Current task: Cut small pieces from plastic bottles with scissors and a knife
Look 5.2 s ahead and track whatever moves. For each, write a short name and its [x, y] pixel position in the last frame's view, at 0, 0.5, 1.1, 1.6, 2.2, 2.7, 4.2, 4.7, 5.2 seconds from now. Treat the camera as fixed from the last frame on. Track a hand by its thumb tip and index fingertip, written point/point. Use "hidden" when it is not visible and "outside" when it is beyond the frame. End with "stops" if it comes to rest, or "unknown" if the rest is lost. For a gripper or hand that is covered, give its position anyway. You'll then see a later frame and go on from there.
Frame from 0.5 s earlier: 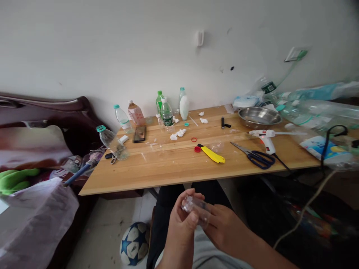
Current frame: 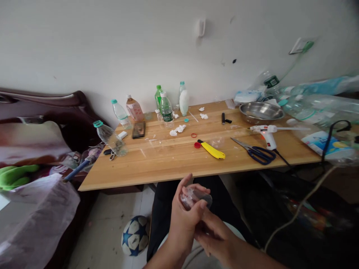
cut-off clear bottle top: [194, 198] [198, 200] [189, 195] [201, 197] [201, 201] [206, 201] [201, 218] [197, 223] [193, 228]
left hand: [207, 200]/[191, 175] [213, 217]/[207, 190] [203, 201]/[186, 182] [201, 199]/[200, 189] [202, 203]/[203, 191] [199, 207]/[203, 195] [197, 208]/[202, 203] unknown
right hand: [193, 230]/[180, 204] [218, 219]/[203, 205] [213, 208]/[212, 199] [207, 198]/[204, 189] [210, 200]/[205, 192] [207, 197]/[206, 184] [214, 214]/[199, 206] unknown

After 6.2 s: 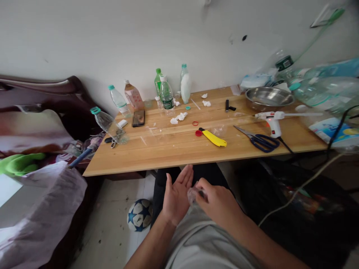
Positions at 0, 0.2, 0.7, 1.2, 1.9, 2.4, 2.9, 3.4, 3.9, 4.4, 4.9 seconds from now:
cut-off clear bottle top: [194, 196] [188, 208] [188, 206] [213, 159] [186, 149] stops
rounded clear plastic piece: [148, 140] [148, 140] [148, 140] [148, 140] [148, 140] [148, 140] [148, 140] [148, 140] [148, 140] [144, 139] [136, 145]
small clear plastic strip: hidden hidden hidden hidden [161, 129] [161, 129] [160, 129] [165, 122] [164, 130] [164, 134] [163, 137]
left hand: [169, 172]/[190, 165] [161, 175]/[180, 162] [157, 183]/[177, 164] [182, 172]/[189, 164] [162, 152]/[166, 144] [159, 152]/[162, 142] [158, 149]/[164, 147] [164, 139]/[170, 132] [164, 141]/[171, 135] [148, 135]/[134, 122] [133, 144]/[115, 134]
right hand: [195, 196]/[195, 195] [194, 202]/[193, 200] [192, 200]/[191, 199] [214, 153]/[212, 147] [180, 135]/[173, 129] [169, 124]/[163, 123] [161, 130]/[162, 132] [165, 124]/[165, 119] [170, 132]/[164, 130] [160, 144]/[152, 128] [165, 136]/[162, 136]

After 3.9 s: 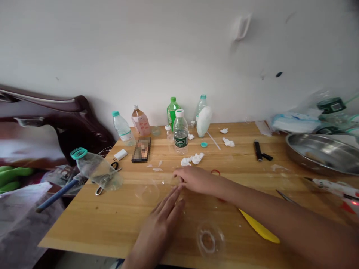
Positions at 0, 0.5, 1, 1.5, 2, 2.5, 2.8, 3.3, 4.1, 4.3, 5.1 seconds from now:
rounded clear plastic piece: [147, 192] [145, 193] [132, 199] [119, 207] stops
small clear plastic strip: [174, 180] [173, 186] [172, 193] [177, 188] [181, 183] [183, 183] [182, 191] hidden hidden hidden [173, 205]
curved clear plastic scrap: [163, 198] [163, 198] [163, 198] [163, 198] [163, 198] [163, 198] [163, 198] [169, 208] [164, 209] [161, 207] [161, 211]
left hand: [174, 212]/[186, 200] [151, 194]/[133, 171] [127, 204]/[104, 185] [137, 236]/[130, 221] [155, 216]/[162, 200] [156, 212]/[166, 195] [155, 213]/[158, 194] [148, 201]/[158, 179] [151, 217]/[152, 199] [162, 223]/[159, 200] [157, 218]/[160, 210]
right hand: [182, 185]/[174, 179] [166, 210]/[158, 175] [175, 192]/[171, 189] [169, 202]/[165, 196] [174, 171]/[173, 173] [177, 172]/[175, 173] [188, 195]/[184, 194] [184, 218]/[170, 201] [181, 203]/[172, 199] [182, 205]/[176, 208] [181, 199]/[178, 204]

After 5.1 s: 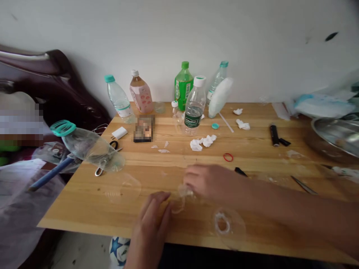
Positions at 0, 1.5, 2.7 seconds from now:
small clear plastic strip: [186, 191] [221, 161] [212, 166]
left hand: [168, 204]/[171, 195] [163, 196]/[174, 177] [178, 226]/[186, 209]
right hand: [195, 185]/[192, 190] [220, 157]/[219, 160] [214, 166]/[211, 168]

